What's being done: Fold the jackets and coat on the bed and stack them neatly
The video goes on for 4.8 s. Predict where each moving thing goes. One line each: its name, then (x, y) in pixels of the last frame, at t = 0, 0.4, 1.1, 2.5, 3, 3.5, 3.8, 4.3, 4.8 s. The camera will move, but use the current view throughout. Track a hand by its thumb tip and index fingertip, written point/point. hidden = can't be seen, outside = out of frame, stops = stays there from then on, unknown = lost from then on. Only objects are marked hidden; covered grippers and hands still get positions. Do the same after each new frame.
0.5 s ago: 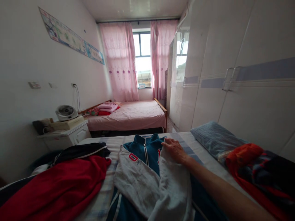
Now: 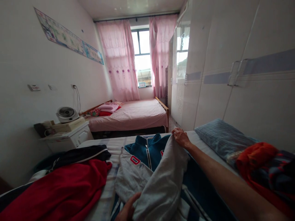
teal varsity jacket with gray sleeves: (154, 181) (153, 182) (153, 177) outside (171, 214) (170, 206) (170, 208) (171, 210) (172, 210)
right hand: (175, 133)/(172, 132) (169, 152)/(167, 144) (166, 143)/(166, 139) (223, 209)/(206, 184) (218, 173)/(214, 166) (192, 162)/(190, 164) (200, 158)/(195, 158) (200, 163)/(197, 163) (205, 160)/(201, 159)

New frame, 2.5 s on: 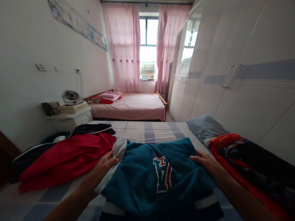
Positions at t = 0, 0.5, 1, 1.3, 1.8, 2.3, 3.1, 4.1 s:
teal varsity jacket with gray sleeves: (158, 175) (158, 168) (158, 165) (158, 166) (159, 166) (159, 164) (161, 164) (156, 163)
left hand: (122, 159)/(124, 151) (118, 145)/(116, 143) (128, 143)/(128, 145) (124, 138)/(125, 140) (125, 143)/(127, 145) (120, 141)/(121, 144) (124, 137)/(125, 139) (126, 166)/(127, 154)
right hand: (190, 158)/(184, 149) (195, 148)/(194, 146) (178, 140)/(177, 142) (185, 136)/(181, 137) (184, 140)/(182, 141) (187, 138)/(185, 138) (190, 140)/(188, 140) (178, 169)/(174, 160)

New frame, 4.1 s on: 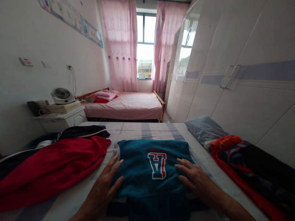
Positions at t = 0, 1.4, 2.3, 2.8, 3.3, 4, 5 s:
teal varsity jacket with gray sleeves: (155, 171) (153, 168) (191, 168) (186, 168) (184, 170) (184, 167) (199, 151)
left hand: (121, 175)/(123, 160) (119, 174)/(121, 166) (199, 172)/(201, 161) (194, 211)/(195, 189) (165, 187)/(173, 191) (187, 213)/(186, 186) (171, 183)/(182, 179)
right hand: (179, 177)/(174, 166) (149, 148)/(151, 140) (224, 155)/(215, 151) (176, 151)/(171, 146) (171, 135)/(171, 137) (183, 149)/(186, 140) (203, 147)/(198, 138)

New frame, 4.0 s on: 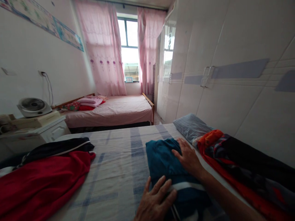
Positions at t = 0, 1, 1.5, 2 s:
teal varsity jacket with gray sleeves: (174, 172) (187, 152) (197, 109) (195, 123)
left hand: outside/(177, 192) (163, 191)/(173, 185) unknown
right hand: (173, 151)/(175, 141) (190, 148)/(185, 139) (191, 119)/(190, 113) (172, 142)/(170, 134)

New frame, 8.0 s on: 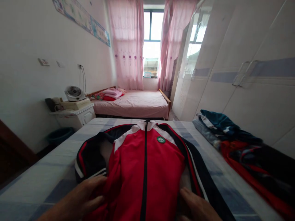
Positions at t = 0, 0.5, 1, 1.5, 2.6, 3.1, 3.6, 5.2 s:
red track jacket with navy sleeves: (145, 169) (149, 170) (152, 165) (150, 157) (150, 162) (151, 166) (154, 169) (160, 171)
left hand: (103, 200)/(112, 191) (124, 167)/(130, 159) (111, 140)/(111, 138) (120, 132)/(119, 131) unknown
right hand: (183, 220)/(171, 201) (176, 177)/(170, 165) (190, 141)/(189, 139) (172, 133)/(171, 132) (195, 156)/(196, 150) (208, 145)/(206, 147) (197, 171)/(196, 174) outside/(228, 201)

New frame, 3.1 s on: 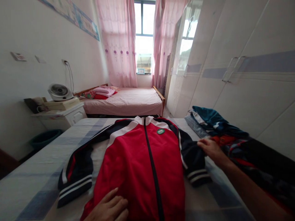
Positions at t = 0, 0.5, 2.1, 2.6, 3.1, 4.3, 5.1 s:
red track jacket with navy sleeves: (143, 166) (144, 171) (149, 174) (147, 174) (146, 179) (144, 157) (146, 161)
right hand: (199, 141)/(197, 143) (188, 169)/(187, 171) (235, 219)/(216, 199) outside/(210, 200) (219, 211)/(204, 187) (158, 157)/(155, 149) (158, 155)/(155, 155)

